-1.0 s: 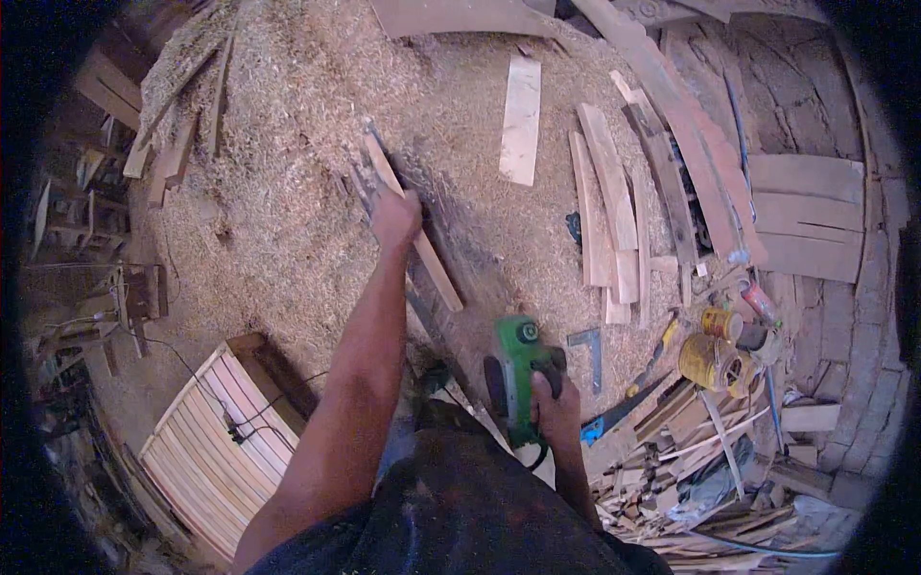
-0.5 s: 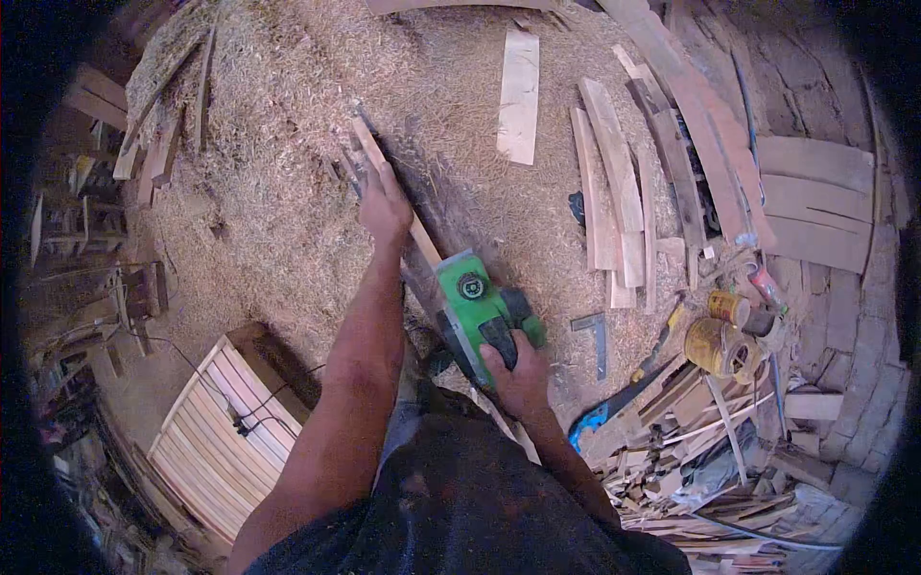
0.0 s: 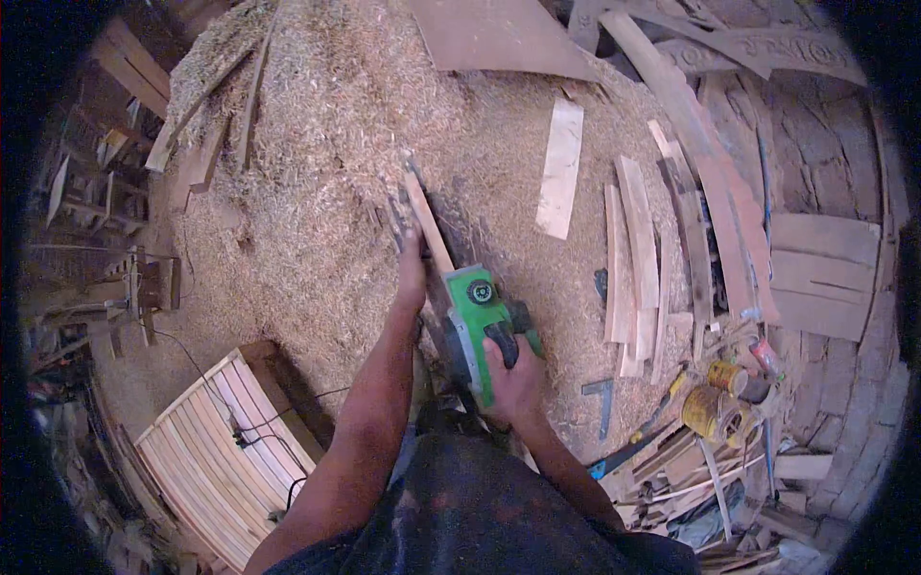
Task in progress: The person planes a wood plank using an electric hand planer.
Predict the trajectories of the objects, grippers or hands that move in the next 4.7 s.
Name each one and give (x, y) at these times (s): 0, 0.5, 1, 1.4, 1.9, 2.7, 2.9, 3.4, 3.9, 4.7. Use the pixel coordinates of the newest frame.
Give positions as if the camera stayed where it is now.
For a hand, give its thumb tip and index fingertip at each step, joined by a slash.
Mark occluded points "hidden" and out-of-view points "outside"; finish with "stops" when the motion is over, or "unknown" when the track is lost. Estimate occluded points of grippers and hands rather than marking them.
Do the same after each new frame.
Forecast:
green electric hand planer: (486, 331) (418, 184) (495, 353) (491, 349) (437, 230) (505, 376) (497, 360) (454, 260) (408, 173) (480, 332)
left hand: (412, 229)/(421, 220) (396, 234)/(416, 230) (419, 230)/(422, 221) (426, 232)/(423, 223) (393, 231)/(420, 228) stops
right hand: (486, 344)/(507, 341) (411, 153)/(436, 165) (496, 366)/(511, 360) (494, 362)/(515, 359) (433, 209)/(458, 216) (508, 396)/(523, 388) (499, 380)/(518, 375) (450, 255)/(479, 261) (394, 142)/(422, 157) (475, 357)/(498, 351)

